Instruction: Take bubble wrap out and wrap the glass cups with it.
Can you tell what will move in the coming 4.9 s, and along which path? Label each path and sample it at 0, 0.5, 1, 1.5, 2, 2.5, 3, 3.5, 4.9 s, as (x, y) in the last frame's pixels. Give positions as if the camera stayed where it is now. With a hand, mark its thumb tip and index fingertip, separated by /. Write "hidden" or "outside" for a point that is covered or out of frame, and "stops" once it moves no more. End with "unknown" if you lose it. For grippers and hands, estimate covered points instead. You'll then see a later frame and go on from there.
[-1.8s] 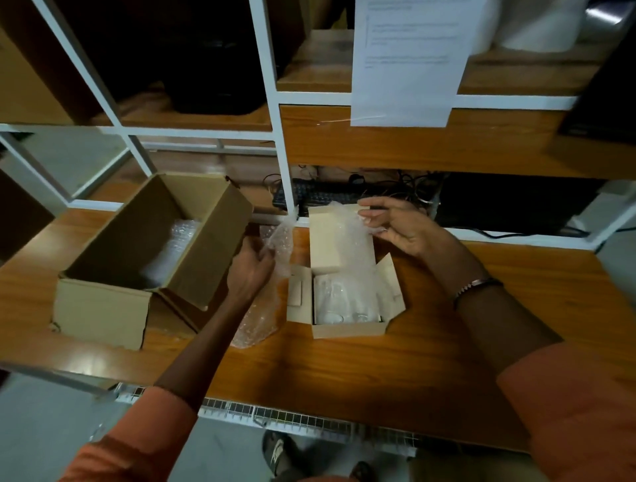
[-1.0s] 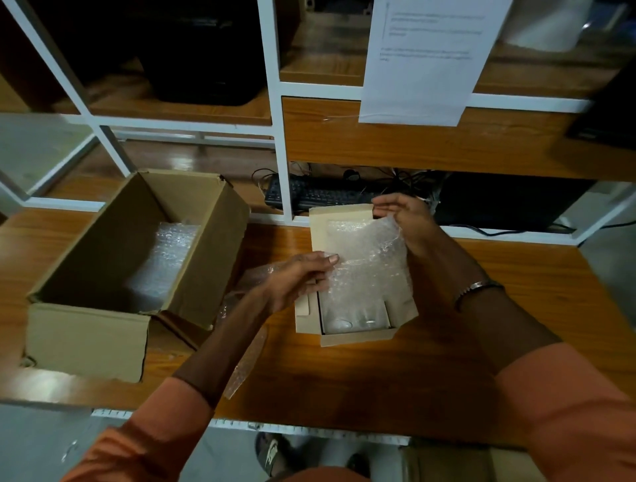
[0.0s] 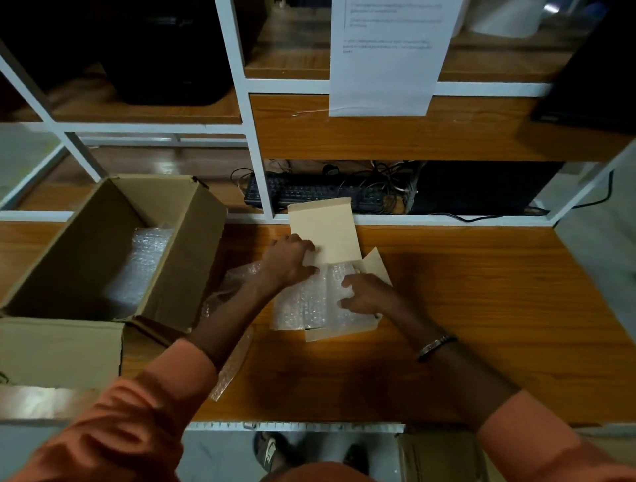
bubble wrap sheet: (320, 298) (321, 302) (317, 301) (324, 304) (338, 283) (336, 286) (327, 298) (325, 300) (332, 299)
left hand: (316, 269)/(312, 247) (307, 299)/(304, 287) (299, 298)/(299, 293) (305, 294)/(307, 291) (320, 255)/(318, 248) (340, 265)/(332, 255) (324, 289)/(324, 276) (318, 322)/(316, 295) (315, 285)/(311, 257)
right hand: (338, 302)/(343, 283) (318, 299)/(327, 300) (295, 296)/(320, 294) (311, 295)/(326, 293) (335, 262)/(334, 259) (335, 261)/(322, 261) (328, 277)/(326, 275) (317, 308)/(320, 282) (335, 276)/(334, 257)

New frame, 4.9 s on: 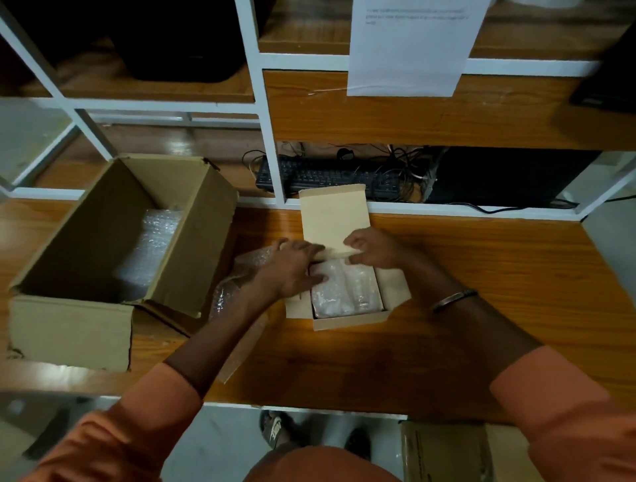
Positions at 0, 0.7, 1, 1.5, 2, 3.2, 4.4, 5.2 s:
long bubble wrap strip: (233, 290) (245, 279) (245, 285) (298, 285) (335, 306) (323, 285) (374, 232) (360, 216)
left hand: (327, 274)/(324, 245) (245, 310)/(241, 301) (271, 322)/(261, 302) (290, 264)/(287, 261) (331, 294)/(325, 282) (318, 263)/(319, 242) (383, 253)/(348, 211) (370, 235)/(338, 205)
right hand: (348, 266)/(347, 245) (268, 253)/(261, 242) (291, 257)/(286, 247) (304, 278)/(294, 254) (359, 240)/(372, 236) (346, 281)/(358, 261) (374, 245)/(383, 231) (365, 224)/(359, 206)

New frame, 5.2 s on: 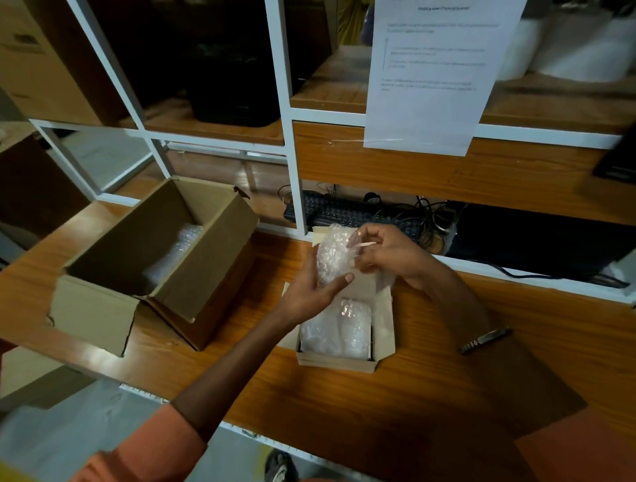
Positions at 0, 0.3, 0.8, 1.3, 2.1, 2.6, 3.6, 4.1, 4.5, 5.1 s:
long bubble wrap strip: (338, 254) (333, 246) (328, 250) (326, 251) (341, 283) (345, 322) (343, 330) stops
left hand: (353, 275)/(332, 243) (350, 272)/(322, 224) (322, 236)/(347, 253) (344, 267)/(320, 237) (355, 287)/(350, 280) (346, 322)/(337, 322) (343, 330)/(341, 302) (346, 329)/(338, 305) (347, 328)/(337, 312) (340, 326)/(336, 297)
right hand: (351, 263)/(348, 246) (319, 253)/(331, 230) (336, 252)/(335, 222) (327, 246)/(347, 235) (343, 274)/(349, 258) (352, 319)/(362, 310) (356, 337)/(351, 304) (352, 331)/(360, 307) (353, 330)/(358, 306) (351, 336)/(353, 309)

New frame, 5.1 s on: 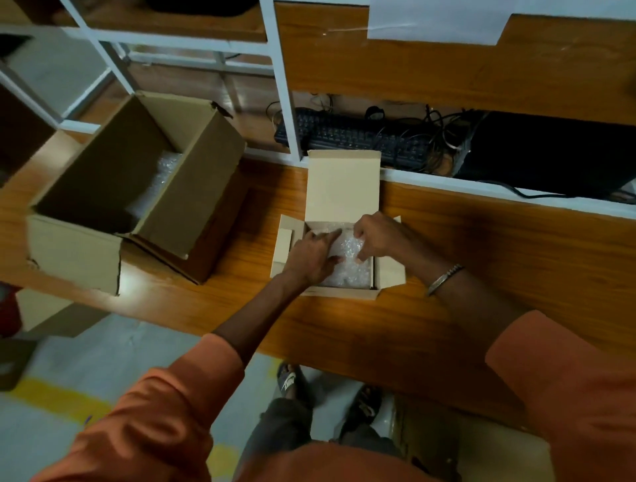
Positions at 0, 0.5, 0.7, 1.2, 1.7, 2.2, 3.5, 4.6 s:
long bubble wrap strip: (346, 258) (331, 258) (331, 258) (331, 258) (331, 258) (331, 258) hidden hidden
bubble wrap sheet: (157, 184) (157, 184) (157, 184) (166, 196) (118, 138) (256, 122) (333, 258) (333, 261)
left hand: (342, 255)/(338, 226) (205, 167)/(194, 134) (138, 169)/(120, 146) (108, 184)/(112, 169) (98, 145)/(85, 116) (204, 103)/(219, 113) (304, 266)/(313, 230) (320, 283)/(329, 232)
right hand: (354, 265)/(356, 238) (220, 152)/(229, 151) (147, 138)/(153, 132) (166, 191)/(180, 164) (115, 114)/(122, 115) (295, 101)/(296, 91) (376, 280)/(354, 228) (356, 288)/(356, 240)

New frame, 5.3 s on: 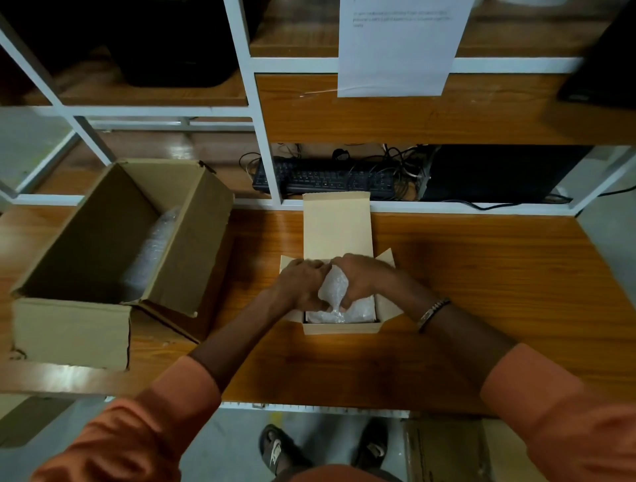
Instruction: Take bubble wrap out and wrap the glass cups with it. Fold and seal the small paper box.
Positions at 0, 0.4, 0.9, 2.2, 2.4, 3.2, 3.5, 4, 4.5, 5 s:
left hand: (331, 305)/(331, 262) (324, 317)/(322, 270) (314, 308)/(315, 264) (308, 281)/(304, 271) (327, 298)/(326, 289) (326, 298)/(303, 291) (325, 296)/(300, 294) (314, 304)/(304, 304) (338, 328)/(324, 283) (319, 313)/(314, 282)
right hand: (338, 312)/(332, 263) (337, 320)/(335, 271) (369, 309)/(359, 273) (364, 290)/(364, 283) (363, 300)/(364, 285) (349, 265)/(365, 236) (361, 285)/(367, 261) (375, 299)/(363, 270) (377, 302)/(357, 265) (361, 313)/(345, 273)

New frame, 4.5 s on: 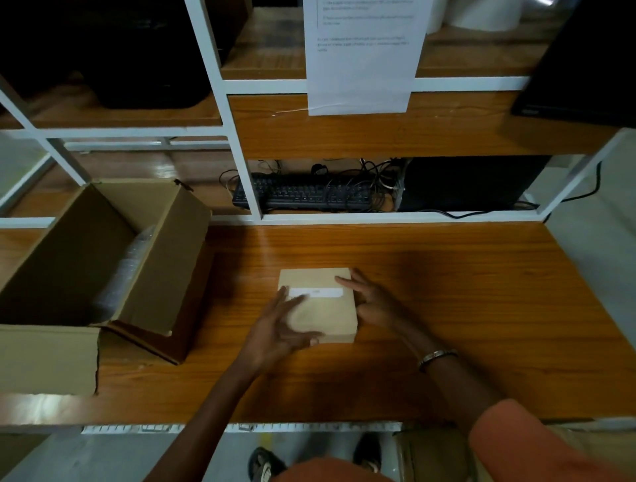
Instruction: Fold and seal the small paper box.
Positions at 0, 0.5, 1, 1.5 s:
left hand: (317, 339)/(302, 296) (299, 326)/(293, 294) (292, 324)/(292, 294) (291, 330)/(287, 298)
right hand: (357, 312)/(335, 276) (340, 323)/(323, 284) (337, 324)/(331, 291) (335, 324)/(333, 291)

